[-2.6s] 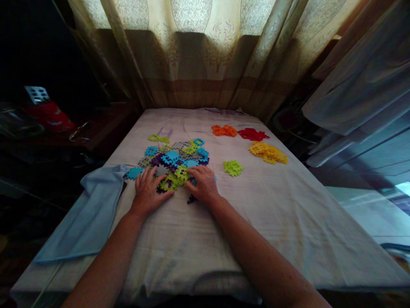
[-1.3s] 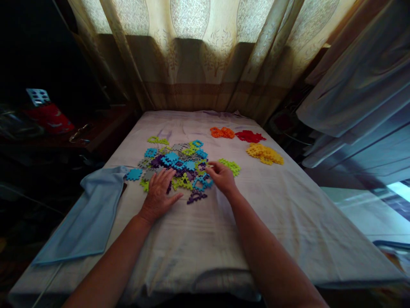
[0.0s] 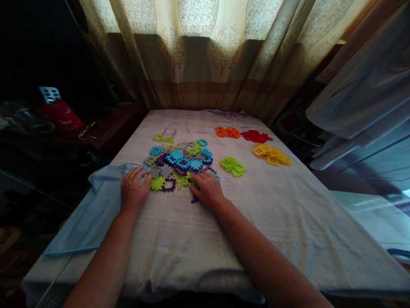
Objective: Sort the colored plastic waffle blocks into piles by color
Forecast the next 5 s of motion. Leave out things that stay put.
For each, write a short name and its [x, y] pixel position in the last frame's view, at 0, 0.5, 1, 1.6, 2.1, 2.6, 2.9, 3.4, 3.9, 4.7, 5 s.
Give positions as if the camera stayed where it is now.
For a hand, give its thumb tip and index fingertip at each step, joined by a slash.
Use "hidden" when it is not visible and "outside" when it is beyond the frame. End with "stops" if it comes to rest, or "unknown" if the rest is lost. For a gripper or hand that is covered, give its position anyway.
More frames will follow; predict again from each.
lime green triangle block: [188, 179] [223, 161] hidden hidden hidden hidden hidden hidden hidden hidden hidden
lime green solid waffle block: [158, 183] [157, 183] [161, 176] [184, 181] [219, 161] hidden hidden hidden hidden hidden hidden
blue square frame block: [214, 180] [224, 178] [218, 180] [218, 180] [218, 180] [215, 183] [213, 187] [210, 190] stops
left hand: [148, 175]/[150, 173] [163, 187]/[152, 179] [166, 183]/[157, 171] [185, 191]/[178, 169] [190, 190]/[190, 177] [229, 189]/[227, 176] [216, 193]/[215, 181] [178, 186]/[179, 180] [183, 188]/[182, 181] [159, 178]/[160, 175] [152, 182]/[151, 177]
right hand: [191, 186]/[191, 181] [223, 163]/[222, 166] [243, 161]/[244, 162] [194, 181]/[192, 175] [227, 162]/[224, 162] [252, 164]/[250, 164] [250, 165]/[248, 164] [250, 167]/[247, 165] [245, 162]/[241, 160] [244, 164]/[241, 164] [248, 164]/[246, 163]

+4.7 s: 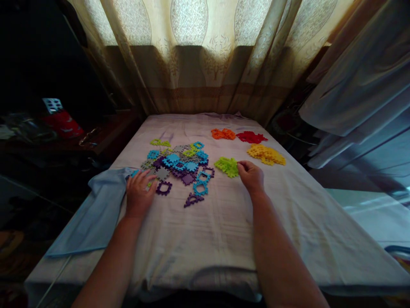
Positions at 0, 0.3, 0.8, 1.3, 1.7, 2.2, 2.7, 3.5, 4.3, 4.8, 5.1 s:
lime green square frame block: [149, 183] [149, 183] [148, 184] [155, 181] [192, 186] [242, 169] hidden hidden hidden hidden hidden
left hand: [155, 181]/[157, 178] [149, 185]/[148, 180] [151, 186]/[147, 182] [145, 182]/[147, 183] [183, 182]/[184, 185] [192, 194]/[195, 187] [167, 174]/[159, 163] [166, 180]/[168, 173] [160, 175]/[161, 172] [150, 171]/[150, 171] [153, 175]/[151, 163]
right hand: [238, 165]/[235, 165] [241, 165]/[240, 164] [238, 165]/[235, 164] [220, 167]/[218, 166] [196, 182]/[196, 185] [247, 165]/[246, 169] [251, 168]/[249, 168] [250, 165]/[247, 165] [248, 166]/[245, 166] stops

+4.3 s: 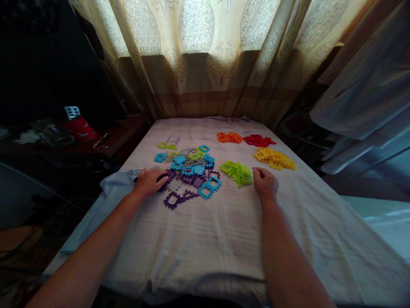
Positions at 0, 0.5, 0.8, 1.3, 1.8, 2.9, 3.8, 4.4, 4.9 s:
lime green waffle block: hidden [160, 171] [157, 171] [169, 166] [201, 177] hidden hidden hidden hidden
left hand: [166, 177]/[168, 175] [157, 173]/[157, 173] [160, 177]/[158, 165] [175, 174]/[173, 157] [198, 185]/[201, 165] [186, 185]/[187, 174] [172, 172]/[178, 168] [171, 171]/[173, 167] [175, 176]/[174, 171]
right hand: [255, 170]/[252, 170] [253, 170]/[250, 170] [253, 170]/[250, 169] [236, 169]/[233, 169] [206, 180]/[203, 186] [248, 170]/[247, 176] [248, 169]/[246, 174] [245, 169]/[243, 175] [241, 169]/[240, 176]

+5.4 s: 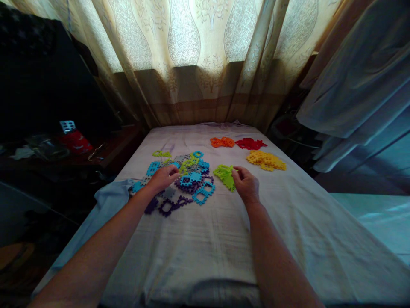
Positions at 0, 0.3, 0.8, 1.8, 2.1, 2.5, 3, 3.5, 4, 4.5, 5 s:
lime green triangle block: [182, 172] [209, 178] [232, 176] hidden hidden hidden hidden hidden hidden hidden hidden
lime green square frame block: hidden hidden hidden [194, 160] [194, 160] [193, 159] [204, 153] hidden hidden hidden hidden
lime green square frame block: hidden hidden [187, 162] [187, 162] [187, 162] [187, 162] [187, 162] [187, 162] [186, 162] [201, 149] [221, 152]
pile of lime green blocks: [224, 176] [224, 176] [224, 176] [222, 152] stops
left hand: [178, 175]/[177, 175] [206, 185]/[205, 186] [209, 200]/[210, 188] [201, 200]/[202, 189] [198, 196]/[201, 187] stops
right hand: [232, 171]/[232, 169] [211, 179]/[210, 174] [232, 174]/[230, 171] [220, 157]/[222, 155] [216, 154]/[217, 152] [195, 160]/[199, 160] [208, 150]/[208, 152] [230, 149]/[233, 147] [185, 165]/[186, 164] [202, 153]/[201, 153] [220, 151]/[220, 150]

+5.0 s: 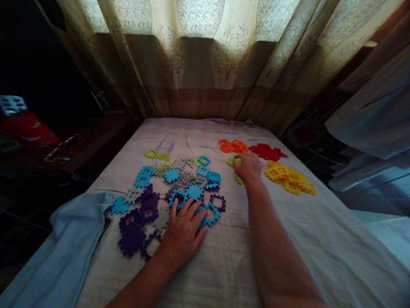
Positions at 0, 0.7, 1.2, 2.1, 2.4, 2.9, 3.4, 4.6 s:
lime green square frame block: [161, 169] [161, 169] [161, 169] [161, 169] [161, 169] [163, 169] [165, 169] [182, 159]
left hand: [204, 227]/[208, 212] [205, 227]/[208, 211] [205, 228]/[208, 212] [203, 226]/[207, 211] [203, 227]/[207, 211] [169, 181]/[168, 171] [161, 177]/[160, 178] [179, 157]/[177, 157]
right hand: [234, 160]/[233, 158] [204, 164]/[201, 161] [196, 166]/[196, 159] [256, 158]/[253, 156] [240, 158]/[236, 157] [220, 169]/[216, 168] [220, 169]/[216, 168] [262, 162]/[256, 161]

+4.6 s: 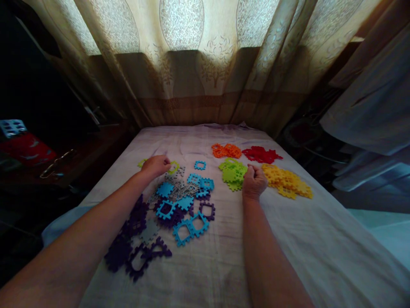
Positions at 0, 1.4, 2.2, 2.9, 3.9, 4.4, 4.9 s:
left hand: [169, 166]/[168, 166] [166, 166]/[167, 158] [164, 162]/[163, 156] [148, 165]/[143, 161] [186, 186]/[186, 177] [137, 213]/[139, 202] [139, 210]/[137, 197]
right hand: [252, 167]/[247, 165] [250, 167]/[246, 166] [249, 166]/[245, 166] [249, 167]/[245, 166] [249, 166]/[245, 165] [209, 169]/[211, 165] [197, 165]/[200, 159]

